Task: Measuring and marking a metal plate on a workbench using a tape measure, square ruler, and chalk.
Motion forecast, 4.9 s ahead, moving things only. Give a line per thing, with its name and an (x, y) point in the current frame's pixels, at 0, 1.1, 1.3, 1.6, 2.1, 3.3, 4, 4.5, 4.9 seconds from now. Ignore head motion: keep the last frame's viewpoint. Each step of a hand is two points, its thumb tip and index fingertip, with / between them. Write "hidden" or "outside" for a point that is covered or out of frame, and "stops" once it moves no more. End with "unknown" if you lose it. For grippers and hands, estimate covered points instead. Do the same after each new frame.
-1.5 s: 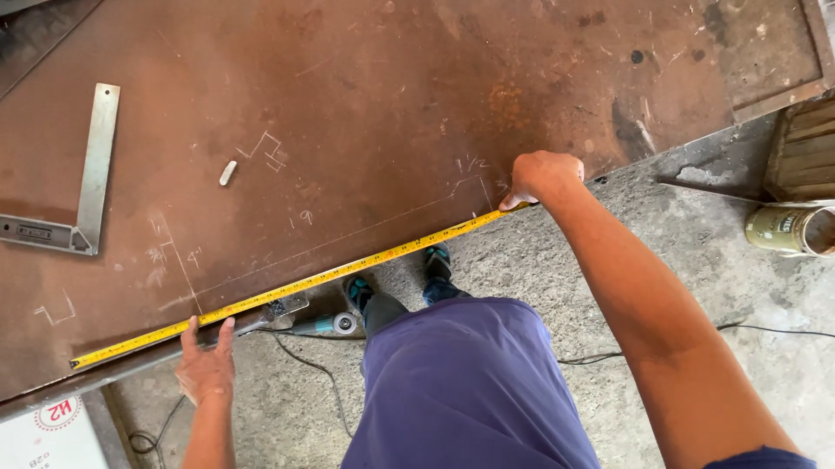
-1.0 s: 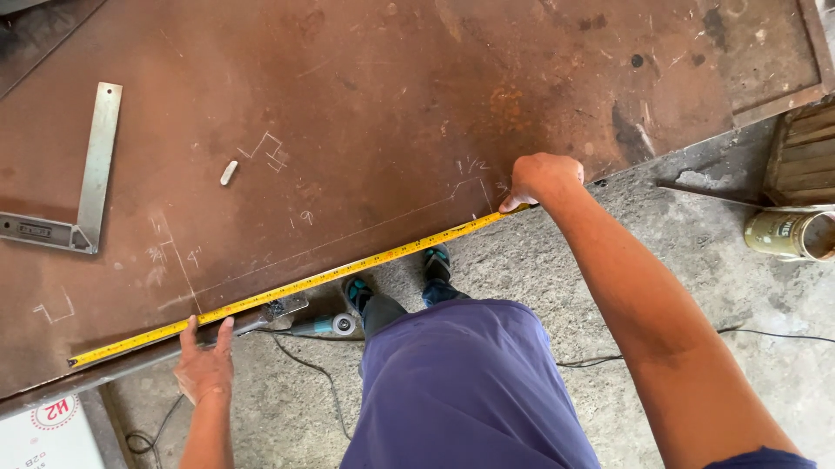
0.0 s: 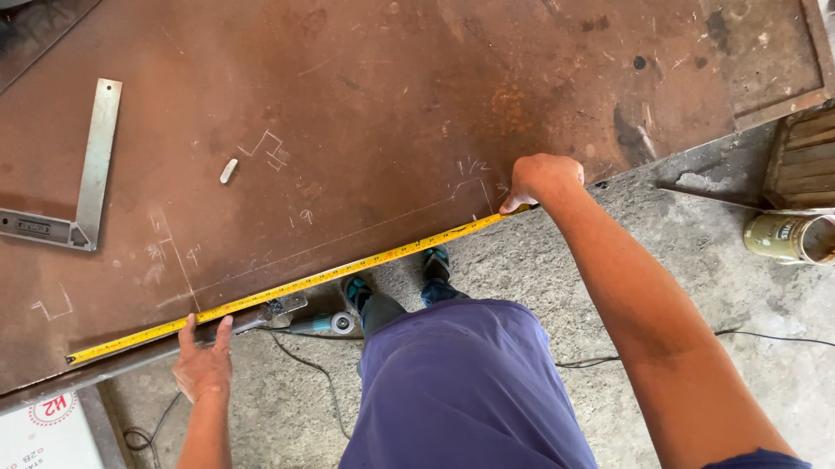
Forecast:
yellow tape measure: (311, 280) (309, 281) (309, 281) (309, 280) (308, 280) (304, 281) (304, 279) (360, 262) (353, 263)
left hand: (230, 321)/(189, 317) (230, 320)/(188, 317) (230, 320)/(189, 317) (230, 319)/(189, 316) (230, 318)/(188, 315) (229, 317)/(187, 315) (229, 316)/(187, 313) (244, 308)/(205, 303) (239, 310)/(198, 306)
right hand: (503, 215)/(530, 192) (504, 215)/(530, 192) (504, 214)/(529, 190) (503, 214)/(529, 191) (504, 215)/(529, 192) (502, 214)/(528, 190) (502, 213)/(529, 188) (524, 209)/(548, 188) (521, 205)/(545, 187)

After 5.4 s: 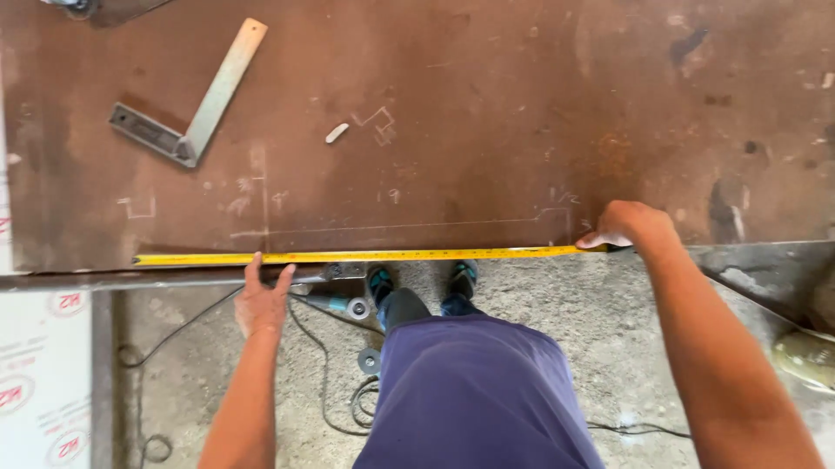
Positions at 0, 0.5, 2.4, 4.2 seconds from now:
yellow tape measure: (378, 255) (419, 253) (534, 265) (519, 257)
left hand: (295, 269)/(258, 255) (308, 266)/(272, 252) (302, 253)/(309, 256) (315, 264)/(314, 267)
right hand: (581, 247)/(610, 234) (598, 244)/(625, 235) (671, 262)/(679, 252) (652, 247)/(679, 237)

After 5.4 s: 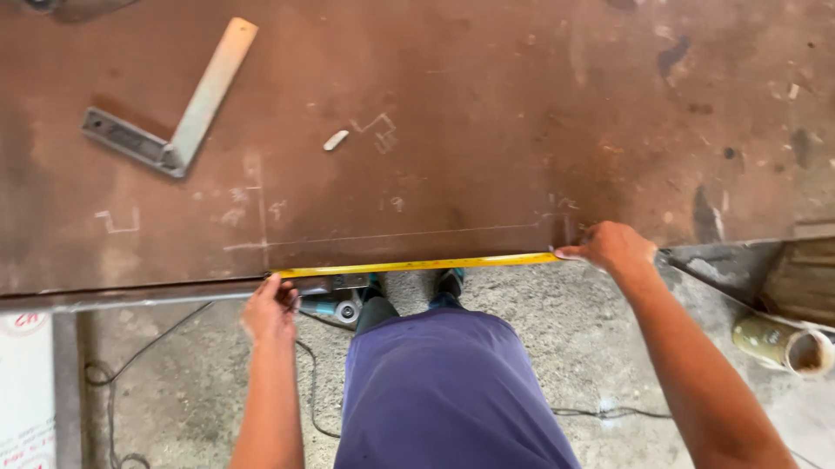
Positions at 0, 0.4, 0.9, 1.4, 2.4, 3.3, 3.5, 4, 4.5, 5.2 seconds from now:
yellow tape measure: (428, 264) (469, 263) (448, 273) (483, 257) (482, 256) (447, 259) (447, 259) (452, 257) stops
left hand: (275, 277)/(275, 280) (307, 276)/(313, 276) (305, 274)/(316, 277) (306, 273)/(318, 276) (307, 271)/(319, 273) (295, 268)/(307, 273) stops
right hand: (558, 257)/(587, 248) (588, 249)/(615, 233) unknown

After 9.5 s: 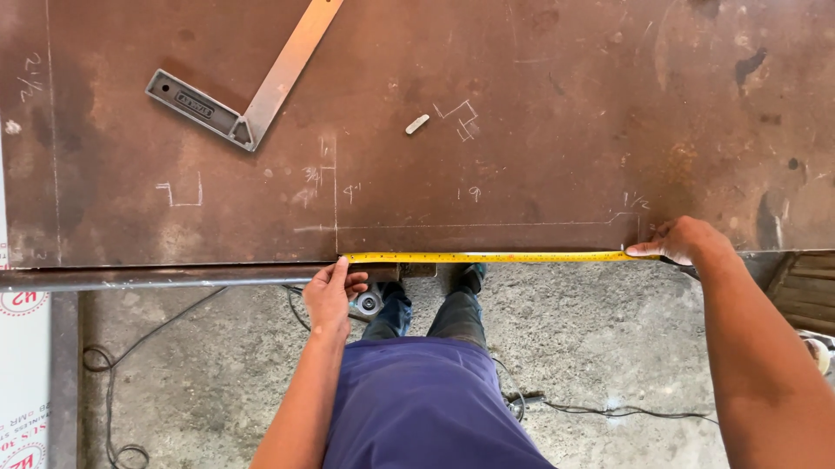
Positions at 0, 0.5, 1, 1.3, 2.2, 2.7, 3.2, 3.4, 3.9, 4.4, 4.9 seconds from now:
yellow tape measure: (502, 257) (500, 256) (501, 255) (501, 255) (501, 255) (501, 254) (476, 250) (423, 193) (390, 85) (431, 107) (395, 133)
left hand: (341, 259)/(350, 264) (341, 259)/(348, 263) (341, 258)/(348, 263) (340, 258)/(347, 262) (340, 256)/(348, 261) (338, 260)/(347, 265) (299, 226)/(308, 230) (381, 194)/(385, 195) (516, 214)/(510, 223) (490, 180)/(486, 187) (479, 219)/(478, 224)
right hand: (630, 255)/(657, 246) (630, 255)/(656, 238) (630, 253)/(658, 237) (627, 255)/(657, 241) (628, 255)/(657, 234) (625, 252)/(653, 235) (600, 269)/(618, 270) (562, 258)/(575, 267) (529, 258)/(529, 236) (542, 310)/(534, 300) (538, 312)/(533, 290)

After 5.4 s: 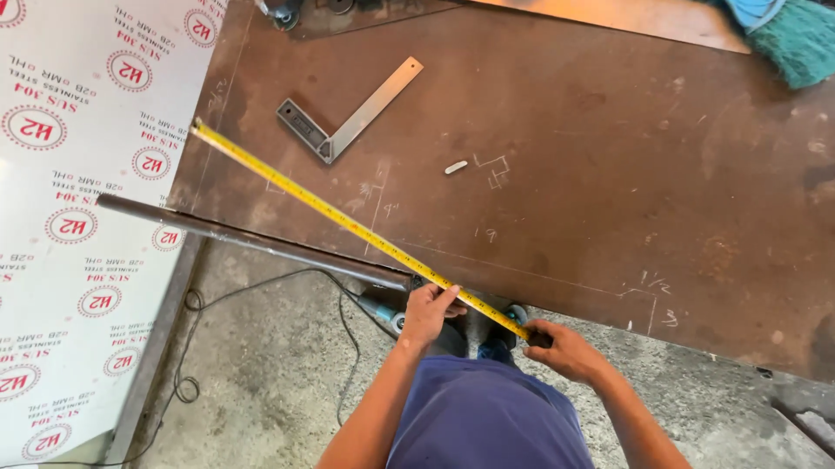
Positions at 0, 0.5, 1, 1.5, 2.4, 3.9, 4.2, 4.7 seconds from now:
yellow tape measure: (372, 238) (356, 251) (351, 261) (552, 336) (486, 302) (477, 300) stops
left hand: (455, 288)/(460, 295) (442, 299)/(449, 307) (438, 302)/(445, 305) (368, 271)/(374, 278) (338, 257)/(340, 261) (332, 263)/(332, 267) stops
right hand: (525, 352)/(525, 331) (493, 343)/(501, 335) (513, 345)/(514, 335) (699, 392)/(707, 394) (624, 349)/(640, 356) (608, 336)/(650, 352) stops

